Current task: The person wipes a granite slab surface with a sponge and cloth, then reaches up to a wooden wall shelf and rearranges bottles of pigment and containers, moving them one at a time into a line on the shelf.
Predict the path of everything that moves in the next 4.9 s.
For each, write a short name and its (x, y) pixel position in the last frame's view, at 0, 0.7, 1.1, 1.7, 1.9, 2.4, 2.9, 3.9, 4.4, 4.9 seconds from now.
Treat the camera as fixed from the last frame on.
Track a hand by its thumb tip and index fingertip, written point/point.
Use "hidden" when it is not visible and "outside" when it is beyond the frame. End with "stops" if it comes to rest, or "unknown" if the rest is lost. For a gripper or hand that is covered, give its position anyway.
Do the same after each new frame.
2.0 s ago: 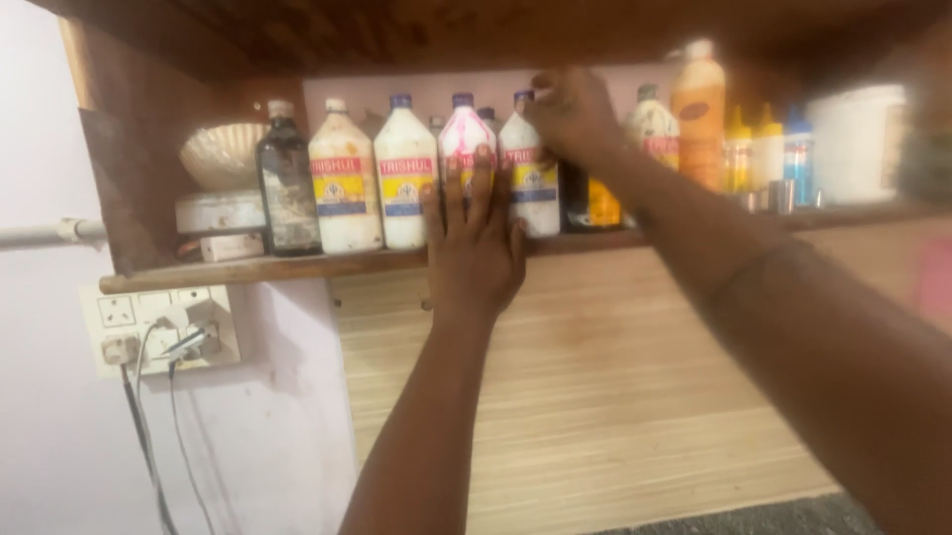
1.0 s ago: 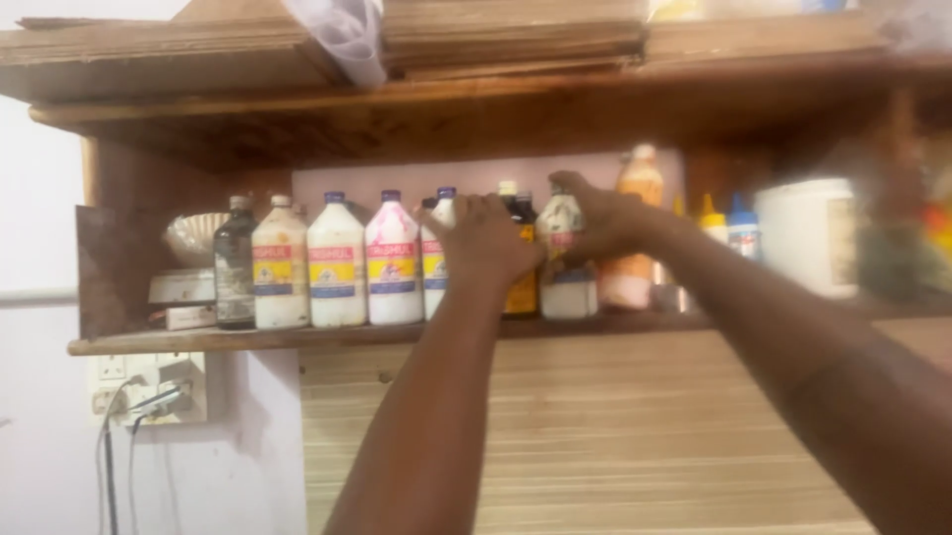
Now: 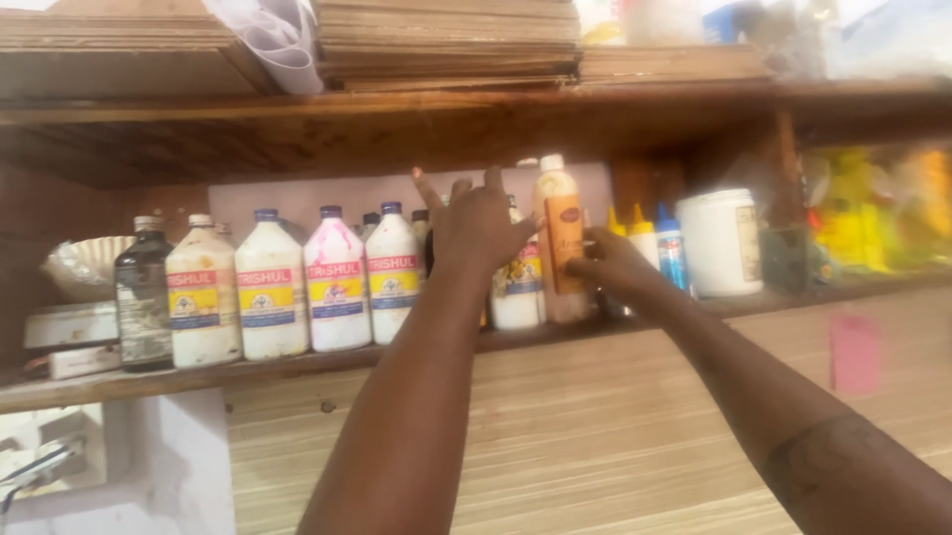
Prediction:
orange pump bottle: (561, 242) (552, 229) (531, 254) (531, 254) (531, 254) (531, 254) (531, 254) (553, 239) (539, 218) (539, 218)
green-stained Trishul bottle: (519, 279) (519, 279) (519, 279) (519, 279) (519, 279) (519, 279) (519, 279) (519, 279) (465, 260) (482, 273)
dark bottle with orange label: (436, 278) (436, 278) (436, 278) (436, 278) (436, 278) (436, 278) (436, 278) (436, 278) (436, 278) (401, 266)
short wide metal cylinder: hidden (600, 298) (590, 307) (577, 318) (577, 318) (577, 318) (592, 321) (591, 307) stops
left hand: (535, 222)/(493, 168) (553, 257)/(559, 200) (618, 291)/(619, 263) (636, 301)/(634, 275) (649, 306)/(629, 282) (652, 301)/(620, 256) (531, 289)/(516, 267) (481, 331)/(456, 295) (478, 328)/(449, 300) (465, 334)/(441, 298)
right hand: (570, 264)/(578, 236) (593, 305)/(603, 295) (708, 258)/(718, 229) (665, 297)/(672, 272) (654, 307)/(661, 302) (673, 296)/(675, 278) (584, 334)/(584, 325) (519, 288)/(561, 209) (449, 273)/(471, 226) (391, 241)/(421, 180)

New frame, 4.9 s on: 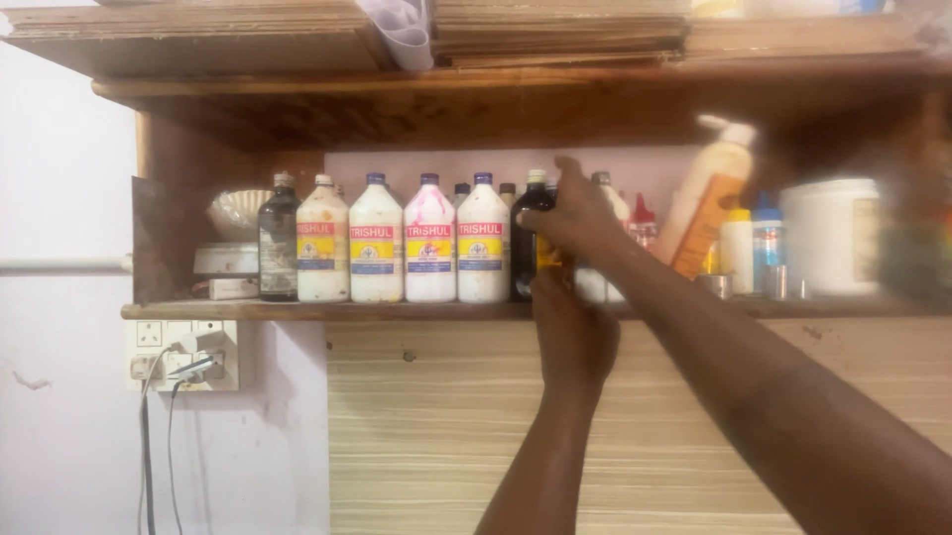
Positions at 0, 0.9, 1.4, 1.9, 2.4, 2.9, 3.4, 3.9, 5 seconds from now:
orange pump bottle: (704, 208) outside outside outside (750, 257) (683, 223) stops
green-stained Trishul bottle: (602, 230) (602, 230) (602, 230) (602, 230) (602, 230) (602, 230) (618, 230) (633, 244) (633, 244)
dark bottle with orange label: (537, 238) hidden hidden (553, 250) (553, 250) (553, 250) (553, 250) (553, 250) (572, 232)
left hand: (590, 304)/(572, 270) outside outside outside (756, 364)/(688, 286) (692, 301)/(673, 252) (659, 287)/(586, 250) (614, 285)/(585, 247) (595, 282)/(529, 246)
right hand: (530, 215)/(560, 160) outside outside outside (730, 338)/(776, 295) (675, 269)/(714, 241) (665, 286)/(707, 247) (661, 295)/(714, 243) (670, 295)/(709, 269)

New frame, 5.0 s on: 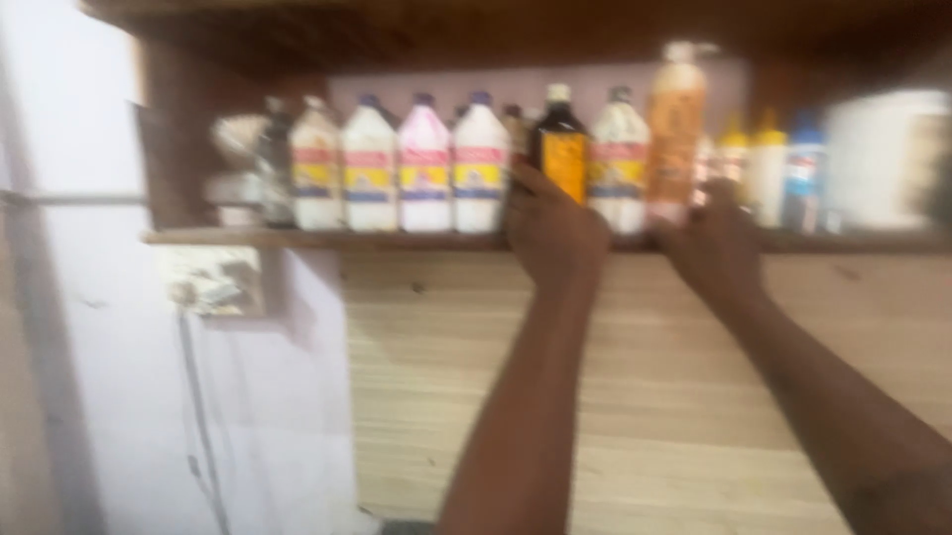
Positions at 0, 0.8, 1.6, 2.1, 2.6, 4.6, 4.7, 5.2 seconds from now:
white Trishul bottle with blue cap: (480, 165) (507, 166) (492, 163) stops
pink-stained Trishul bottle: (424, 166) (424, 166) (446, 166) (442, 173) (427, 173) stops
white Trishul bottle with blue cap: (369, 166) (369, 166) (369, 166) (369, 166) (358, 169) (360, 164) (360, 164) (395, 165)
left hand: (577, 209)/(510, 171) (529, 212)/(476, 183) (469, 210)/(406, 182) (471, 211)/(412, 184) (423, 191)/(371, 158) (321, 213)/(267, 184) (316, 214)/(265, 188) (318, 215)/(270, 194)
right hand: (654, 224)/(700, 197) (662, 229)/(696, 218) (653, 232)/(698, 198) (649, 234)/(682, 223) (653, 232)/(693, 213) (558, 240)/(583, 201) (517, 237)/(541, 200) (354, 88)/(398, 80)

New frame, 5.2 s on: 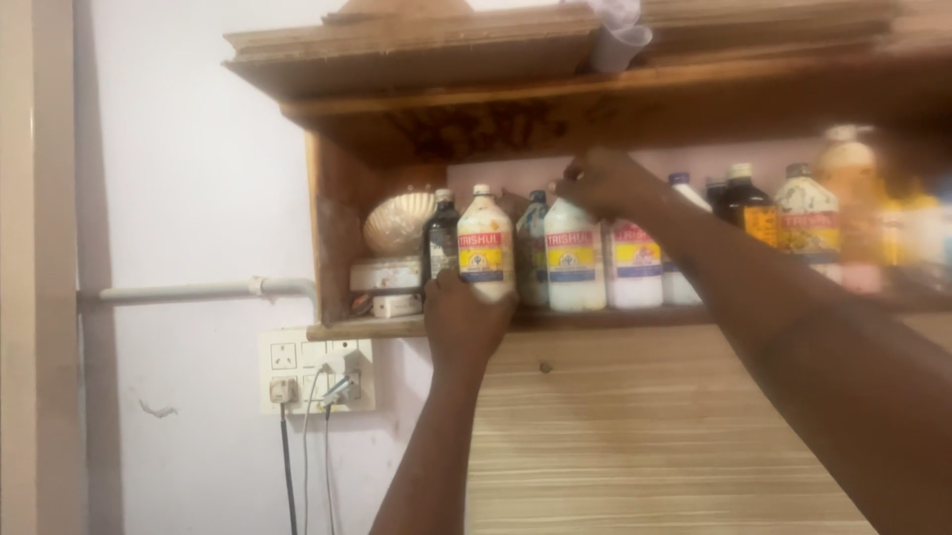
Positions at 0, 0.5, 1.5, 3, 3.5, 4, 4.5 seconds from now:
dark bottle with orange label: (748, 220) (748, 220) (748, 220) (748, 220) (748, 220) (748, 220) (754, 244)
white Trishul bottle with blue cap: (683, 223) (683, 223) hidden (705, 252) (698, 251) (698, 242) (685, 249)
white Trishul bottle with blue cap: (573, 248) (543, 253) (551, 261) (581, 253) stops
stained Trishul bottle with white cap: (485, 247) (486, 251) (515, 258) stops
left hand: (512, 296)/(457, 279) (514, 303)/(457, 284) (584, 270)/(551, 240) (682, 311)/(658, 262) (716, 300)/(664, 265) (698, 291)/(683, 269) (765, 290)/(707, 255)
right hand: (552, 184)/(574, 177) (533, 193)/(547, 172) (647, 237)/(647, 207) (705, 284)/(712, 251) (732, 298)/(708, 273) (707, 297)/(695, 274) (792, 288)/(778, 271)

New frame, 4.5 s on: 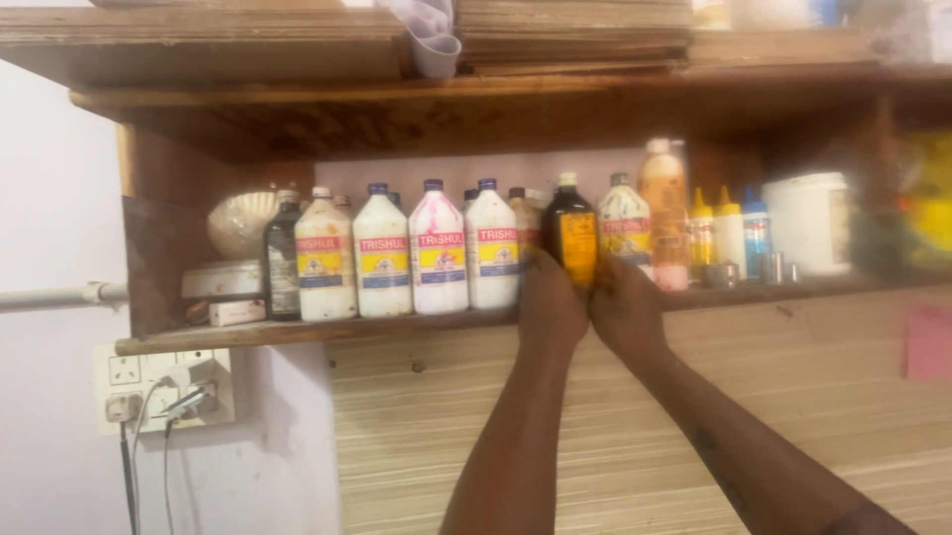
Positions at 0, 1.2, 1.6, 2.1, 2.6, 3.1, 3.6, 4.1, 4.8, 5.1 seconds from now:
orange pump bottle: (665, 215) (665, 215) (665, 215) (665, 215) (645, 218) (624, 217) (598, 215) stops
green-stained Trishul bottle: (626, 233) (601, 246) (593, 238) (572, 239) (561, 238) stops
dark bottle with orange label: (570, 238) (518, 241) stops
short wide metal cylinder: (720, 275) (720, 275) (720, 275) (720, 275) (720, 275) (720, 275) (701, 272) (659, 281) (637, 280) (637, 280)
tall metal cylinder: (773, 267) (773, 267) (773, 267) (773, 267) (773, 267) (773, 267) hidden hidden (681, 266) (677, 273)
left hand: (583, 283)/(536, 248) (597, 316)/(578, 275) (577, 345)/(579, 321) (569, 362)/(569, 307) (633, 265)/(622, 235) (653, 285)/(646, 261) (634, 324)/(639, 298) (631, 330)/(638, 303) stops
right hand: (603, 281)/(593, 264) (593, 284)/(634, 248) (579, 293)/(616, 273) (564, 290)/(582, 277) (631, 265)/(668, 230) (624, 282)/(639, 254) (685, 253)/(688, 253) (668, 267)/(668, 258) (678, 262)/(672, 250) (686, 263)/(682, 249)

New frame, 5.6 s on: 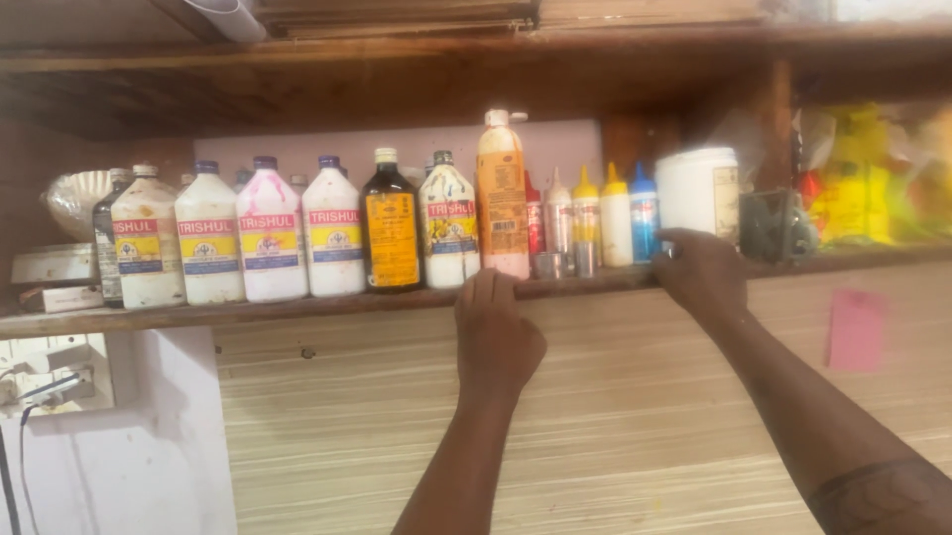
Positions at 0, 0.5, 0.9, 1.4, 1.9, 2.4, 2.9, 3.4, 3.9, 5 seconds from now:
small thin metal cylinder: (665, 253) (667, 256) (626, 260) (610, 267) (603, 265) (603, 265) (603, 265) (603, 265) (603, 265) hidden
left hand: (513, 318)/(518, 286) (516, 319)/(520, 287) (517, 317)/(520, 287) (514, 322)/(515, 292) (506, 317)/(509, 292) (530, 316)/(528, 291) (542, 326)/(538, 296) (650, 270)/(647, 239) (729, 225)/(698, 214) (694, 143)/(658, 168)
right hand: (658, 255)/(659, 232) (664, 255)/(663, 240) (626, 256)/(631, 223) (606, 269)/(617, 229) (693, 249)/(698, 230) (821, 228)/(824, 221) (807, 253)/(815, 255) (849, 257)/(848, 244) (859, 257)/(856, 234) (867, 254)/(856, 236)

